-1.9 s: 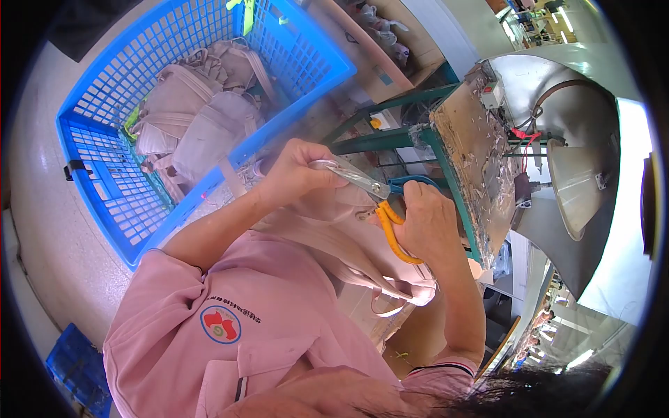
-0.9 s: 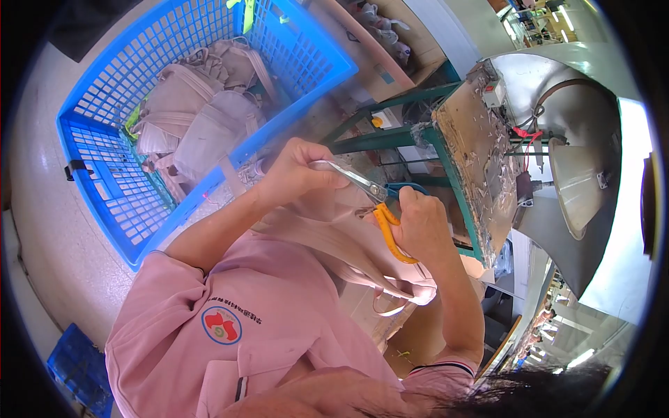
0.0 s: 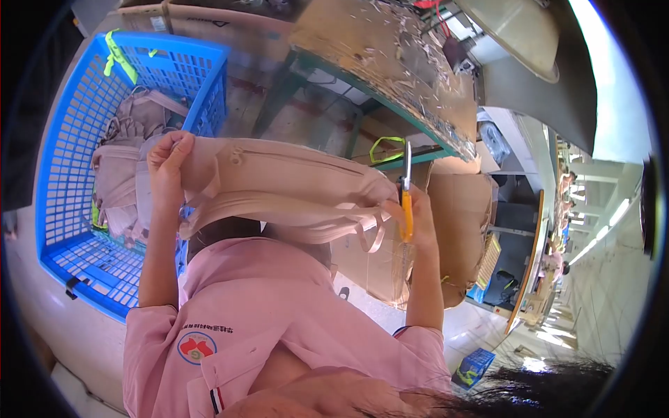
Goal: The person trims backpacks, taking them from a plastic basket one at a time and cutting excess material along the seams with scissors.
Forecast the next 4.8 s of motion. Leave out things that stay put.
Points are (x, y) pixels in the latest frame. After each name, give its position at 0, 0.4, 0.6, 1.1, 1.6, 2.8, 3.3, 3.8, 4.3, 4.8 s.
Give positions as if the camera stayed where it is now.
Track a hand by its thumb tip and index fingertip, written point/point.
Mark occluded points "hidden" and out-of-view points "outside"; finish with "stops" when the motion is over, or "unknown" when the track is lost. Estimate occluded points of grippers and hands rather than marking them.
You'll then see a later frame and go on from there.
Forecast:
beige fabric backpack: (284, 188) (308, 184) (310, 174) (353, 66) (371, 63) (370, 49) (377, 36) (377, 35) (318, 88) (194, 186)
scissors with orange and teal handles: (406, 193) (408, 183) (406, 182) (450, 120) (446, 146) (447, 122) (452, 118) (447, 129) (432, 142) (276, 243)
left hand: (186, 139)/(191, 139) (257, 144)/(260, 131) (258, 127)/(256, 123) outside outside outside outside outside (307, 9)/(288, 3) (156, 101)/(156, 111)
right hand: (383, 204)/(390, 195) (385, 193)/(389, 187) (383, 187)/(386, 181) (433, 111)/(428, 109) (432, 152)/(444, 152) (427, 118)/(422, 121) (433, 107)/(432, 111) (429, 116)/(426, 118) (408, 138)/(407, 141) (232, 282)/(242, 195)

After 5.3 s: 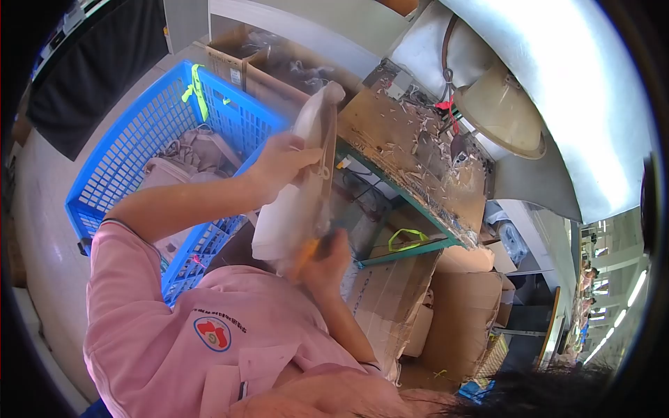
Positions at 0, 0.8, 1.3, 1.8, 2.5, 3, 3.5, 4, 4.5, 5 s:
beige fabric backpack: (301, 183) (316, 218) (346, 179) (379, 184) (390, 187) (391, 189) (388, 199) (392, 192) (367, 172) (357, 154)
scissors with orange and teal handles: (317, 242) (396, 262) (425, 266) (439, 269) (446, 269) (448, 270) (437, 283) (451, 271) (447, 242) (449, 208)
left hand: (319, 149)/(312, 153) (308, 129)/(312, 139) (350, 72)/(348, 65) (399, 86)/(392, 77) (419, 100)/(414, 91) (421, 105)/(414, 90) (424, 121)/(419, 110) (396, 87)/(378, 70) (346, 61)/(333, 52) (332, 47)/(322, 43)
right hand: (298, 246)/(323, 229) (353, 276)/(365, 238) (398, 261)/(405, 245) (421, 257)/(426, 247) (431, 256)/(434, 244) (434, 258)/(436, 245) (423, 272)/(428, 257) (430, 260)/(442, 249) (424, 229)/(431, 223) (427, 196)/(431, 190)

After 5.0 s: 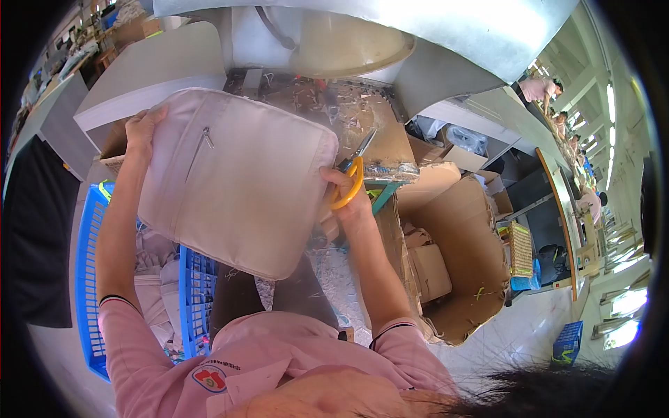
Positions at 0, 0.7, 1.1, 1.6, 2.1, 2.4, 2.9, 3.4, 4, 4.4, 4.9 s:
beige fabric backpack: (238, 180) (245, 180) (242, 230) (249, 246) (251, 243) (250, 241) (243, 238) (242, 233) (174, 287) (150, 294) (226, 260)
scissors with orange and teal handles: (354, 165) (365, 169) (343, 198) (337, 206) (332, 209) (330, 212) (330, 209) (328, 210) (287, 265) (221, 224) (320, 171)
left hand: (165, 107)/(158, 107) (171, 107)/(164, 108) (166, 171)/(163, 173) (161, 215)/(165, 212) (225, 295)/(224, 291) (212, 296)/(214, 294) (226, 298)/(229, 292) (225, 290)/(228, 290) (128, 281)/(132, 277) (137, 268)/(142, 266) (177, 221)/(174, 213)
right hand: (323, 171)/(328, 160) (333, 176)/(342, 166) (310, 212)/(318, 197) (308, 204)/(310, 199) (304, 201)/(304, 198) (304, 204)/(305, 202) (307, 201)/(306, 201) (308, 204)/(307, 204) (272, 278)/(274, 271) (207, 235)/(195, 198) (292, 202)/(300, 185)

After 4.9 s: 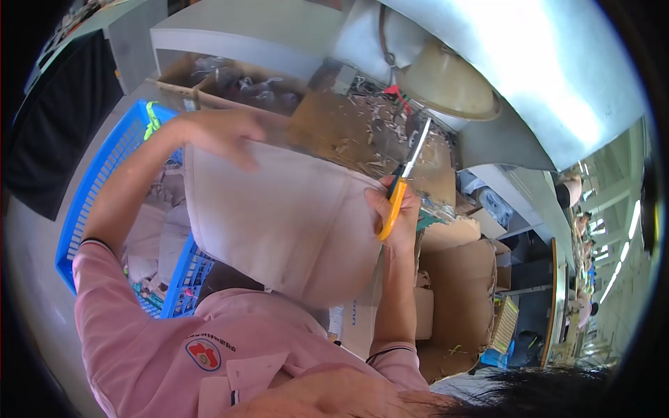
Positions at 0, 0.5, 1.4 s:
beige fabric backpack: (284, 222) (327, 180) (342, 177)
scissors with orange and teal handles: (401, 180) (436, 181) (442, 183)
left hand: (252, 165)/(250, 156) (343, 98)/(340, 96) (365, 102)/(362, 100)
right hand: (367, 196)/(379, 184) (413, 182)/(419, 182) (422, 186)/(426, 184)

